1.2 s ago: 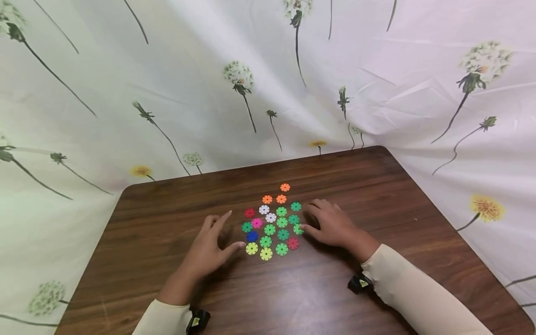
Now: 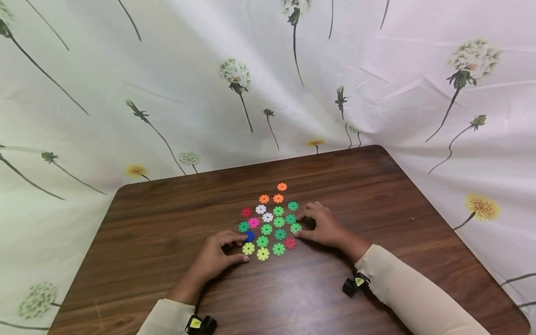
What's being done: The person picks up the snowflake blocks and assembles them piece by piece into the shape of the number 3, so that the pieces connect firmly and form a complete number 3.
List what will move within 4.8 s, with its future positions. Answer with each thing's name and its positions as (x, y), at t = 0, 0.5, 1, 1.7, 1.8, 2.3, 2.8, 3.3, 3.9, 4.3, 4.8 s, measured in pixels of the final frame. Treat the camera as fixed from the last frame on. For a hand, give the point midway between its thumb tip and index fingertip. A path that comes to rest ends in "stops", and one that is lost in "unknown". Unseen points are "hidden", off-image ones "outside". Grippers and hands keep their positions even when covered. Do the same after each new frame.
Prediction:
yellow snowflake block: (249, 248) (249, 248) (249, 248) (250, 249) (250, 249) (249, 248) (250, 246) (252, 240) (256, 234) (260, 230) (265, 226)
light green snowflake block: (296, 228) (296, 228) (296, 228) (297, 227) (297, 227) (297, 227) (297, 227) (294, 218) (289, 222) (286, 217) (280, 219)
left hand: (238, 247) (239, 248) (238, 248) (239, 249) (239, 249) (237, 249) (236, 248) (238, 242) (244, 235) (248, 232) (253, 227)
right hand: (284, 227) (284, 228) (284, 227) (286, 228) (287, 228) (287, 228) (286, 228) (284, 218) (278, 218) (276, 216) (268, 217)

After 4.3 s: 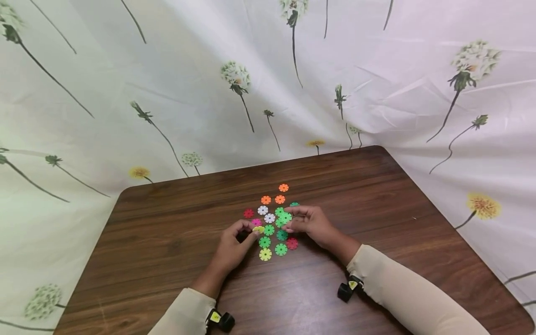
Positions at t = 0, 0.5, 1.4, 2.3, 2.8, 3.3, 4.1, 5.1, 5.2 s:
light green snowflake block: (286, 218) (280, 219) (278, 222) (277, 230) (277, 226) (277, 228) (274, 226) (269, 221) (270, 221)
right hand: (275, 217) (268, 218) (266, 221) (265, 229) (265, 226) (264, 227) (266, 228) (270, 234) (270, 234)

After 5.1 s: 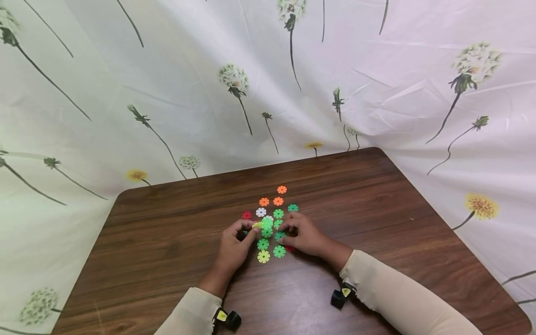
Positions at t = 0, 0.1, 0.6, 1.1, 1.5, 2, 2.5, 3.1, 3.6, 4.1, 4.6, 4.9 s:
yellow snowflake block: (258, 226) (258, 226) (260, 227) (257, 227) (255, 227) (256, 226) (257, 226) (260, 228) (263, 230) (265, 232) stops
light green snowflake block: (267, 223) (267, 223) (270, 227) (266, 229) (259, 232) (260, 233) (260, 233) (262, 235) (263, 238) hidden hidden hidden
dark green snowflake block: (279, 236) (279, 236) (279, 236) (279, 236) (279, 236) (279, 236) (278, 231) (279, 224) (277, 223) (275, 227) stops
left hand: (248, 227) (248, 227) (250, 229) (247, 228) (246, 227) (247, 227) (246, 224) (250, 229) (251, 232) (253, 235) stops
right hand: (268, 237) (268, 236) (264, 232) (265, 236) (267, 237) (268, 237) (263, 231) (266, 223) (265, 221) (264, 226) stops

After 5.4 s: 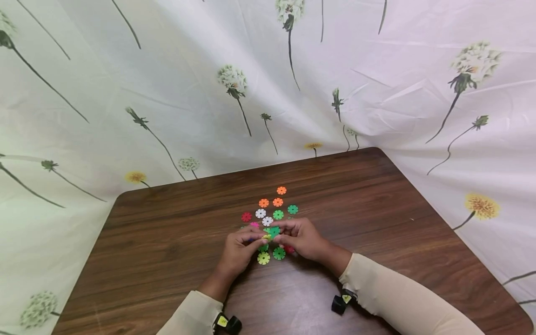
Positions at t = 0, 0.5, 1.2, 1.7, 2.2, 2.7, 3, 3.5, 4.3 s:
yellow snowflake block: (266, 237) (265, 238) (265, 237) (265, 236) (265, 237) (263, 237) (263, 239) (259, 236) (255, 232)
dark green snowflake block: (274, 233) (273, 235) (272, 233) (273, 231) (272, 231) (271, 233) (269, 234) (266, 231) (260, 226)
left hand: (257, 239) (256, 237) (256, 236) (258, 234) (258, 234) (259, 235) (260, 235) (256, 232) (251, 225)
right hand: (262, 233) (260, 236) (259, 234) (260, 231) (260, 231) (262, 231) (260, 233) (266, 228) (263, 253)

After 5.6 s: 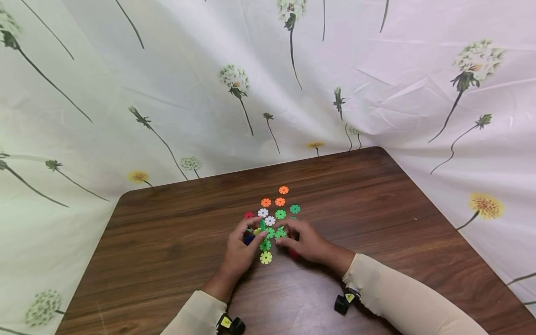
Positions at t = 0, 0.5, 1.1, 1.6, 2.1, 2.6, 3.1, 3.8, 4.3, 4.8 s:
yellow snowflake block: (257, 232) (259, 233) (265, 236) (265, 238) (264, 240) (264, 242) (265, 241) (268, 246) (268, 243) (261, 236)
light green snowflake block: hidden hidden hidden hidden hidden hidden hidden (274, 249) (275, 247) (269, 237)
dark green snowflake block: (263, 225) (265, 227) (271, 232) (271, 233) (271, 235) (270, 237) (270, 237) (272, 239) (270, 236) hidden
light green snowflake block: (281, 234) (279, 226) (278, 222) (276, 226) (274, 229) (272, 231) (271, 230) (272, 231) (267, 231) (258, 225)
left hand: (254, 225) (256, 227) (261, 232) (262, 235) (262, 237) (262, 238) (261, 237) (258, 232) (253, 230) (245, 225)
right hand: (264, 236) (267, 226) (269, 221) (266, 225) (265, 228) (262, 230) (261, 231) (265, 230) (264, 233) (271, 225)

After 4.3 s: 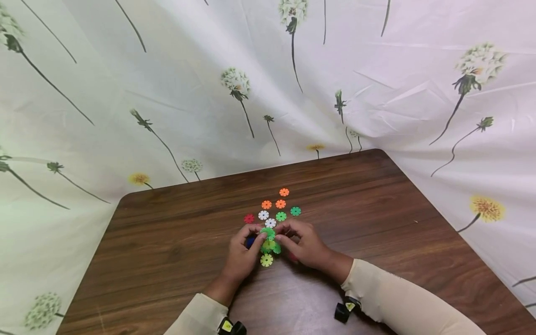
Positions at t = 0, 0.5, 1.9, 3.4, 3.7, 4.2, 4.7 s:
yellow snowflake block: (269, 245) (262, 237) (240, 239) (244, 241) stops
light green snowflake block: (276, 248) (270, 239) (248, 241) (252, 244) stops
dark green snowflake block: (271, 238) hidden (242, 233) (247, 233) stops
light green snowflake block: (268, 233) (260, 226) (236, 228) (241, 229) stops
dark green snowflake block: hidden hidden (293, 224) (286, 219) (283, 219) (265, 218) (258, 221)
left hand: (254, 232) (246, 227) (223, 228) (228, 229) stops
right hand: (265, 234) (272, 227) (281, 223) (277, 219) (273, 218) (255, 218) (248, 219)

